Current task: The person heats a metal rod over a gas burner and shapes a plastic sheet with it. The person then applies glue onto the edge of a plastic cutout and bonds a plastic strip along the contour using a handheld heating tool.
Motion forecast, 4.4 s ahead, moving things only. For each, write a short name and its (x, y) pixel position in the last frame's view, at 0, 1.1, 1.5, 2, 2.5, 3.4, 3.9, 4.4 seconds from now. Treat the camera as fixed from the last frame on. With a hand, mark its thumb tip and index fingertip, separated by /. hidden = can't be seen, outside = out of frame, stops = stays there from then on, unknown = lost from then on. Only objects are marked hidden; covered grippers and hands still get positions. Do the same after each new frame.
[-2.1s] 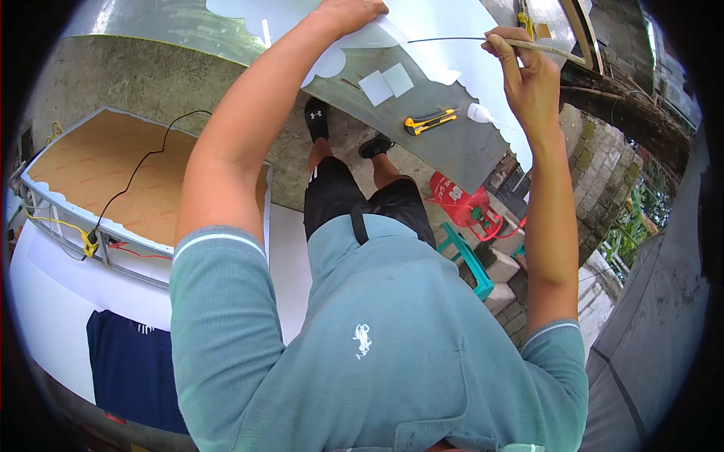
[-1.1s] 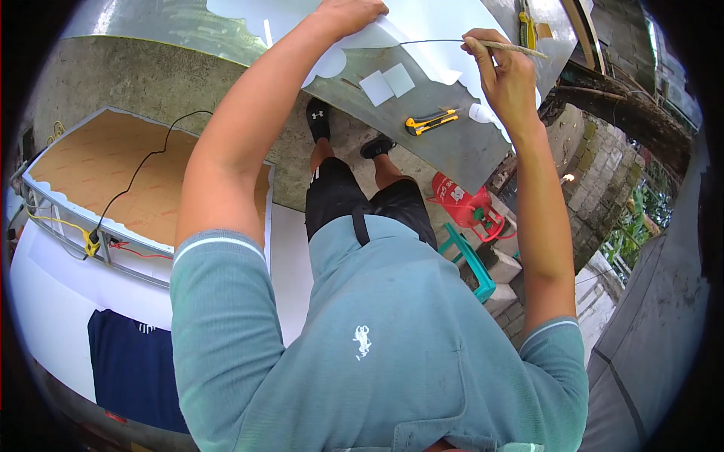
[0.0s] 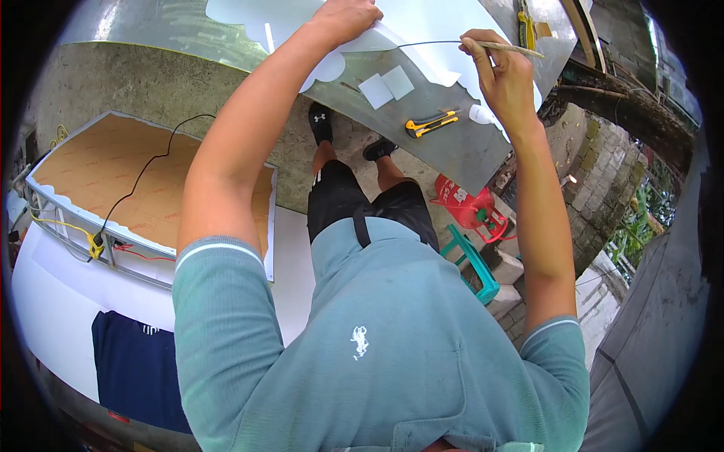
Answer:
metal rod with wooden handle: (475, 43) (477, 46) (506, 51) (496, 50) (494, 51) (492, 49) (493, 47) hidden
long white plastic strip: (376, 29) (375, 31) (373, 32) (363, 34) (357, 35) (357, 36) (355, 35) hidden
right hand: (467, 42)/(466, 37) (469, 46)/(472, 48) (496, 47)/(491, 46) (477, 44)/(480, 44) stops

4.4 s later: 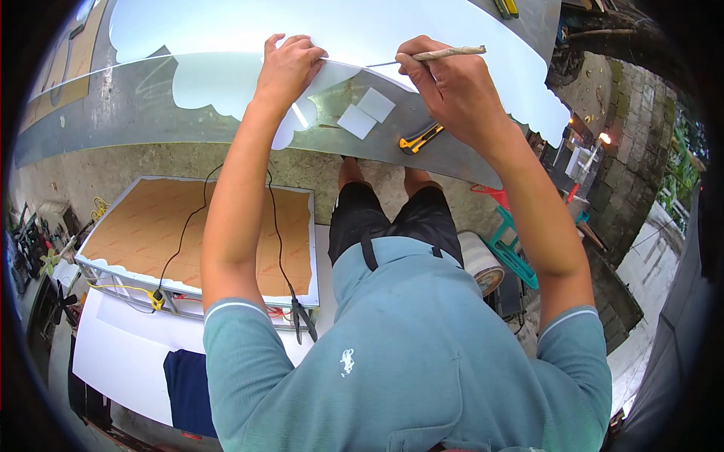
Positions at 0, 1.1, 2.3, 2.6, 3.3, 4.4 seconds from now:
metal rod with wooden handle: hidden (608, 232) (585, 163) (586, 161) hidden hidden

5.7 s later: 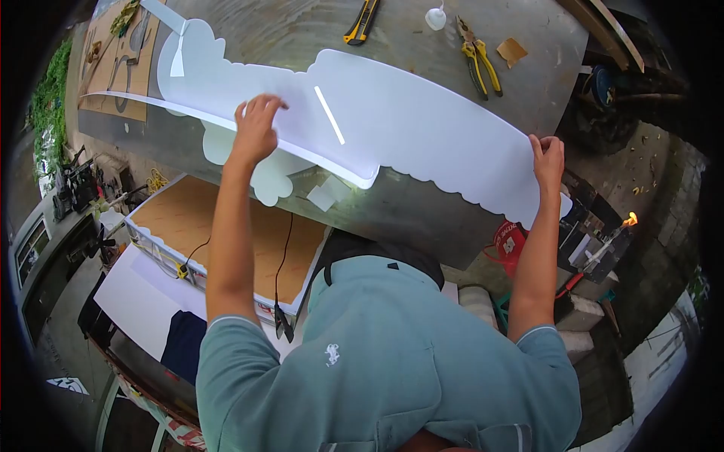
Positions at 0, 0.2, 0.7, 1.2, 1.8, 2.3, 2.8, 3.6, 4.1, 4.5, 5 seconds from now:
white scalloped plastic cutout: (356, 119) (356, 114) (360, 112) (375, 110) (386, 113) (390, 111) (388, 108) (406, 107) (401, 113) (398, 110) (402, 114)
long white plastic strip: (271, 140) (270, 137) (267, 123) (268, 129) (263, 128) (265, 107) (255, 121) (284, 128) (282, 142) stops
left hand: (268, 124)/(287, 102) (272, 148)/(282, 132) (285, 147)/(286, 137) (285, 156)/(281, 146) (279, 172)/(269, 153) (282, 158)/(274, 139) (271, 152)/(263, 142) (292, 158)/(292, 151) (293, 162)/(293, 159) stops
right hand: (534, 133)/(544, 141) (528, 147)/(544, 152) (522, 183)/(539, 187) (515, 205)/(528, 211) (506, 212)/(517, 213) (501, 231)/(506, 233) (503, 228)/(502, 234) (501, 232)/(509, 232) (342, 204)/(345, 189) (341, 198)/(343, 186) (341, 195)/(342, 188)

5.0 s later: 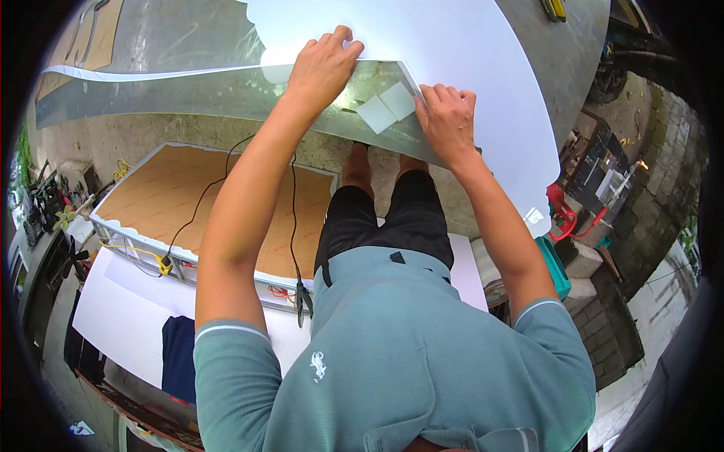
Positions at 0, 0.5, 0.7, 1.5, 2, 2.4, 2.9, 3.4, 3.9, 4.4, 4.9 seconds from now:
white scalloped plastic cutout: (436, 40) (432, 44) (432, 45) (433, 47) (438, 49) (448, 51) (451, 48) stops
long white plastic strip: (296, 64) (300, 69) (306, 73) (311, 78) (317, 72) (323, 61) (320, 51) (320, 52) (320, 53) (331, 54) (327, 55)
left hand: (351, 58)/(353, 51) (359, 63)/(359, 53) (366, 63)/(365, 56) (372, 67)/(371, 57) (368, 65)/(367, 58) (374, 58)/(373, 53) (376, 55)/(374, 45) (379, 57)/(373, 48) (382, 56)/(377, 47) (391, 62)/(381, 51) (381, 57)/(378, 51)

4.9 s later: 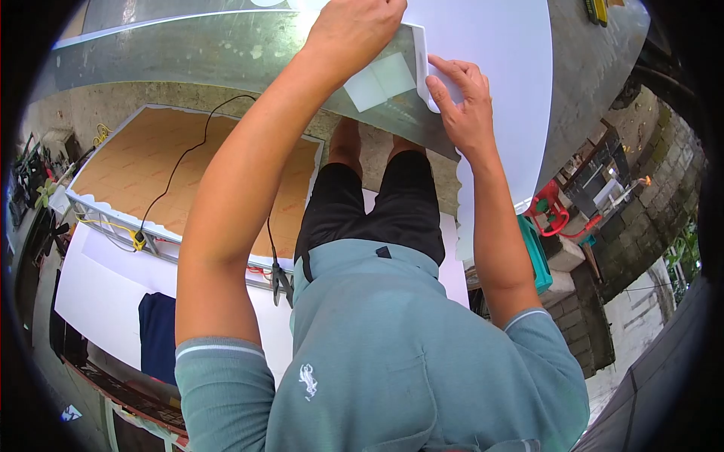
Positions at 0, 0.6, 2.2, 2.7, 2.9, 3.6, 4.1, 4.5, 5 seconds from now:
small white glue bottle: hidden hidden hidden hidden hidden (509, 106) (490, 98) (489, 104) (486, 113)

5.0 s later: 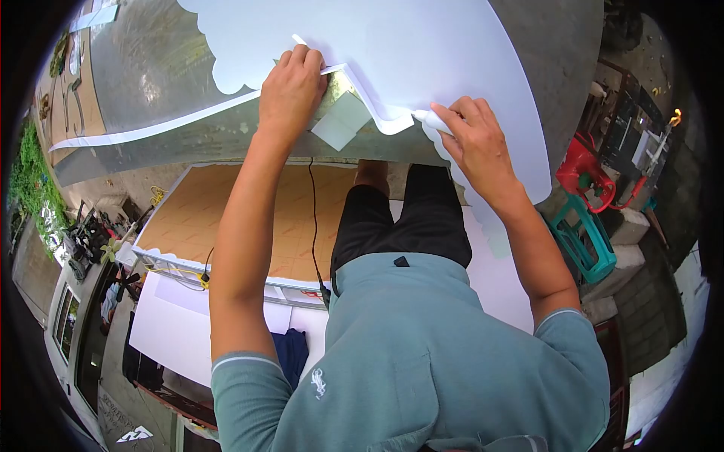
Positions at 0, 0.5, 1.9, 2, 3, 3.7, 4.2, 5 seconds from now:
long white plastic strip: (260, 94) (260, 94) (257, 91) (257, 92) (259, 88) (257, 91) (255, 95) (219, 110)
small white glue bottle: (431, 119) (422, 98) (540, 27) stops
left hand: (318, 75)/(313, 68) (319, 74)/(312, 68) (313, 71)/(310, 67) (313, 71)/(309, 64) (312, 72)/(310, 65) (313, 72)/(311, 65) (307, 80)/(305, 70) (242, 110)/(238, 95)
right hand: (448, 134)/(438, 107) (431, 115)/(426, 85) (417, 65)/(432, 62) (353, 76)/(374, 75) (344, 72)/(368, 76) (347, 76)/(359, 71) (351, 76)/(361, 73) (350, 76)/(371, 72)

